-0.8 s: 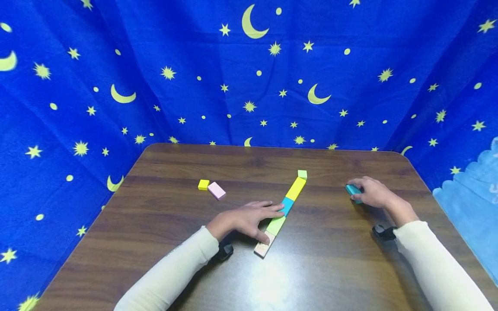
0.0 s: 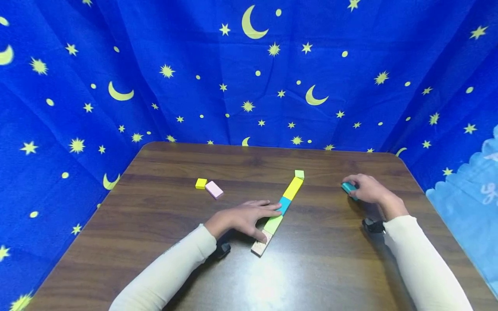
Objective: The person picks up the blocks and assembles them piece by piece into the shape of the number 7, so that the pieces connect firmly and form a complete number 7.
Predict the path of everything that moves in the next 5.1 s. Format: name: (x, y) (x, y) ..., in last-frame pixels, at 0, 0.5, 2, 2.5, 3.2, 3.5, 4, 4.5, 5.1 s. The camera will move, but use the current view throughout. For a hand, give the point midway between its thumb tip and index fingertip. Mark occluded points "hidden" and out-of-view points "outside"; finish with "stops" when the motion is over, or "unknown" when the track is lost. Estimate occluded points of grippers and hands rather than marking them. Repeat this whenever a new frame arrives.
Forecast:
teal rectangular block: (350, 190) (333, 168) (283, 173) stops
right hand: (343, 186) (327, 165) (282, 170) (286, 169) (293, 176) stops

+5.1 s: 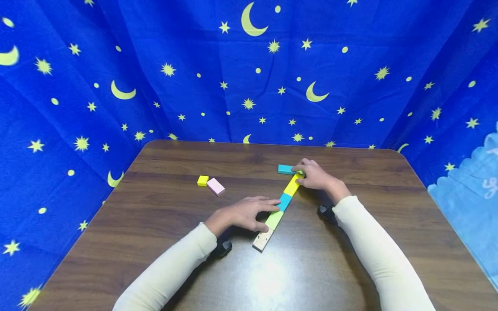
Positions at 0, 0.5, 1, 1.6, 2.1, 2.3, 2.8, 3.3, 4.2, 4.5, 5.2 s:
pink rectangular block: (216, 186) (216, 187) (217, 188) (218, 188) (220, 187) (224, 185) (233, 181) (250, 173) (268, 168) stops
left hand: (273, 219) (238, 189) (216, 189) (218, 189) (222, 189) (225, 186) (236, 181) (254, 171) (270, 167) stops

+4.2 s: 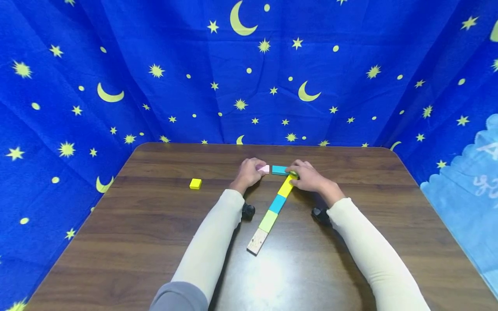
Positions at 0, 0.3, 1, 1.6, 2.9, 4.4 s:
left hand: (263, 168) (267, 169) (267, 169) (263, 165) (200, 183) (203, 178)

